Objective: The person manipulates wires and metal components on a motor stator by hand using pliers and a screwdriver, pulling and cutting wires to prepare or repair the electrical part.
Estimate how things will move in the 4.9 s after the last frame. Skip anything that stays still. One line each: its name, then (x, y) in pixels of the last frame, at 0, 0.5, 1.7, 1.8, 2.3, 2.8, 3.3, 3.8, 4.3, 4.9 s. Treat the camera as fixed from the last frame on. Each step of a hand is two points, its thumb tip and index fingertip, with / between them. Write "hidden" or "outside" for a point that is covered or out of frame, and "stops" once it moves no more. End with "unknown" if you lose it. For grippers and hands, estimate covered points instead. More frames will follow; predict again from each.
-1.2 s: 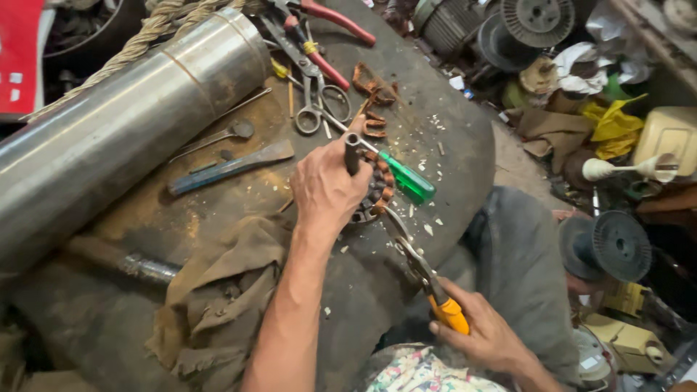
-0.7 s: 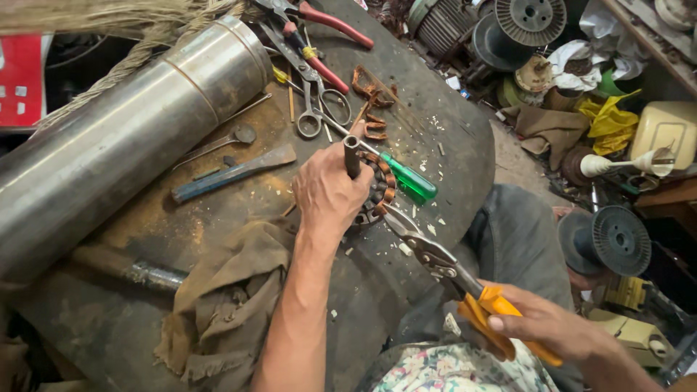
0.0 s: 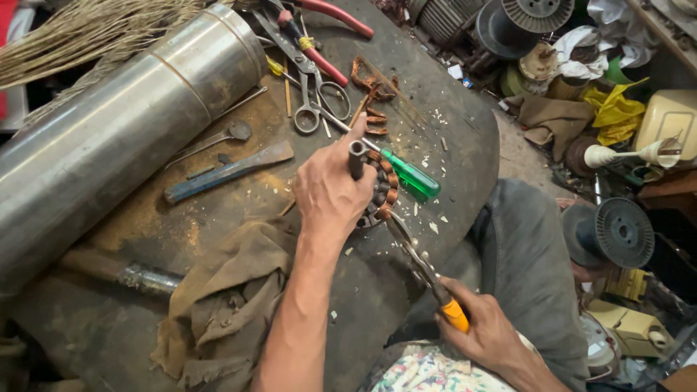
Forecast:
orange-handled metal snips: (429, 279) (441, 274) (443, 293) (445, 290) (460, 274) (467, 284) (448, 294) (437, 277) (458, 302) (461, 297)
right hand: (441, 320)/(442, 281) (452, 320)/(455, 276) (488, 328)/(437, 329) (479, 333)/(446, 319) (486, 326)/(479, 289) (493, 338)/(492, 291) (471, 342)/(472, 298) (442, 311)/(448, 283) (471, 353)/(478, 304) (480, 348)/(487, 305)

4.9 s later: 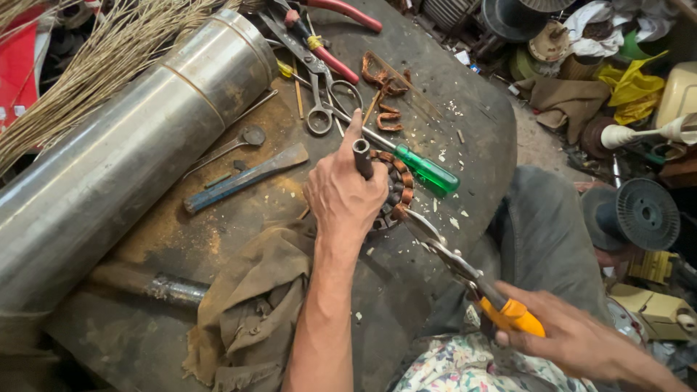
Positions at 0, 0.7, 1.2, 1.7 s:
orange-handled metal snips: (477, 283) (482, 271) (452, 265) (483, 284)
right hand: (500, 333)/(504, 289) (512, 324)/(499, 281) (460, 302)/(461, 267) (511, 335)/(501, 296)

